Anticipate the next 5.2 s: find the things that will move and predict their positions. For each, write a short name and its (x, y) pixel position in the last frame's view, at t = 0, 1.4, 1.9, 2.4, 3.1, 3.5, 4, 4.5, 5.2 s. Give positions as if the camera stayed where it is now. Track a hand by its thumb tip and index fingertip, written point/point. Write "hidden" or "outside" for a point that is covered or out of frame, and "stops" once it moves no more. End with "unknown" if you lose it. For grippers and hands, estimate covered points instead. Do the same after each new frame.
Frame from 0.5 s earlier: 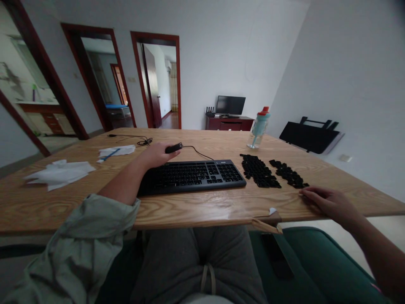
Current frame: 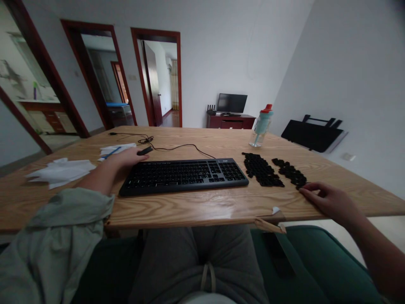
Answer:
black stick-shaped keycap puller tool: (144, 151) (143, 153) hidden hidden (154, 140) (173, 147) (172, 135) (170, 137) (176, 143)
black wired keyboard: (186, 176) (186, 176) (186, 176) (188, 174) (195, 174) stops
right hand: (300, 191)/(304, 192) (309, 186)/(311, 191) (233, 192)/(230, 184) (222, 183)/(221, 179) (207, 162)/(211, 164) (171, 143)/(176, 150) (168, 132)/(175, 132) (158, 120)/(161, 114) (176, 149)/(175, 145)

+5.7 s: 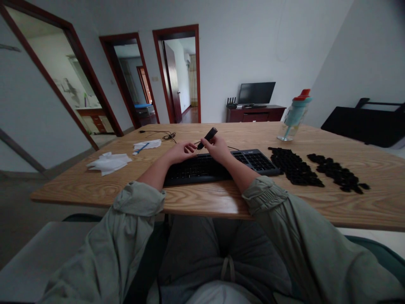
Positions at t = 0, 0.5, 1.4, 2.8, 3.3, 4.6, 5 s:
black stick-shaped keycap puller tool: (207, 139) (206, 140) (206, 140) (198, 140) (195, 136) (208, 137) (210, 136)
left hand: (198, 155)/(196, 150) (195, 158)/(194, 157) (195, 158)/(196, 158) (195, 148)/(196, 144) (200, 145)/(197, 145) (199, 152)/(200, 151) (200, 152)/(199, 148)
right hand: (201, 140)/(204, 143) (200, 142)/(203, 147) (201, 143)/(202, 143) (202, 152)/(201, 152) (198, 154)/(195, 155) (208, 132)/(207, 140) (210, 131)/(210, 138)

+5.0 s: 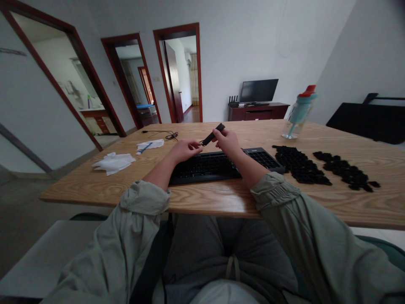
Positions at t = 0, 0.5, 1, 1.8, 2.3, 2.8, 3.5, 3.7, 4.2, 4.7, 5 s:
left hand: (203, 151)/(202, 147) (198, 150)/(203, 148) (198, 151)/(203, 149) (199, 149)/(201, 148) (204, 154)/(199, 147) (202, 153)/(196, 149) (201, 153)/(199, 152) stops

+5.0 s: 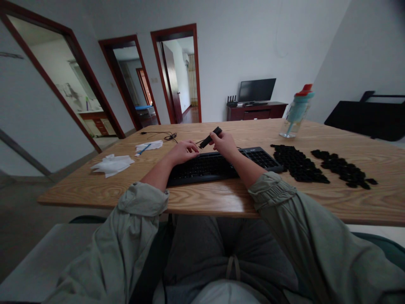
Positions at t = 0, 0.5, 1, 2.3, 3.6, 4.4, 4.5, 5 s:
right hand: (210, 133)/(210, 140) (210, 134)/(209, 142) (210, 134)/(210, 143) (210, 135)/(210, 142) (208, 134)/(209, 138) (205, 139)/(207, 144) stops

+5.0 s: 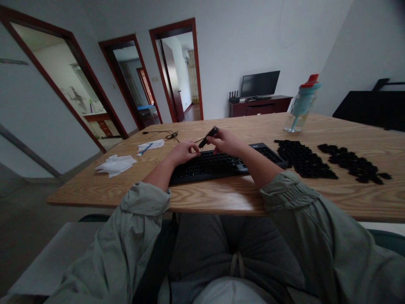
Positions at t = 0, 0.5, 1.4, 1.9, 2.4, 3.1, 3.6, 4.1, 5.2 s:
black stick-shaped keycap puller tool: (208, 138) (208, 135) (197, 132) (199, 129) (195, 131) (173, 123) (171, 121) (173, 123) (174, 121)
left hand: (199, 154)/(198, 154) (209, 144)/(203, 146) (203, 135)/(201, 140) (206, 128)/(203, 136) (203, 126)/(199, 136) (179, 116)/(181, 130) (178, 115)/(179, 128) (181, 117)/(180, 129) (181, 117)/(181, 128)
right hand: (206, 139)/(206, 141) (207, 139)/(206, 140) (202, 151)/(201, 153) (202, 153)/(199, 154) (201, 154)/(200, 154) (202, 157)/(199, 155) (296, 148)/(301, 144) (395, 187)/outside unknown

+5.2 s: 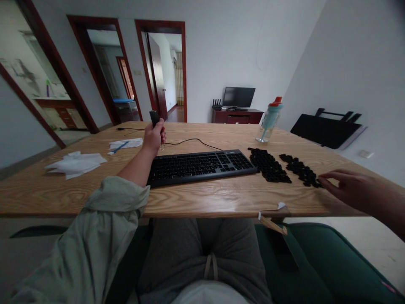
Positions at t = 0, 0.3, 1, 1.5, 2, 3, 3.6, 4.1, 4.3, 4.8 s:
black stick-shaped keycap puller tool: (156, 121) (148, 120) (186, 138) (193, 141) (192, 144) (189, 145) (187, 140) (184, 136) (180, 134) (173, 132)
left hand: (163, 117)/(162, 129) (158, 117)/(157, 129) (180, 149)/(182, 146) (178, 155)/(180, 151) (174, 158)/(176, 155) (174, 159)/(175, 159) (184, 152)/(183, 151) (184, 147)/(178, 148) (186, 139)/(181, 143) (182, 130)/(179, 137)

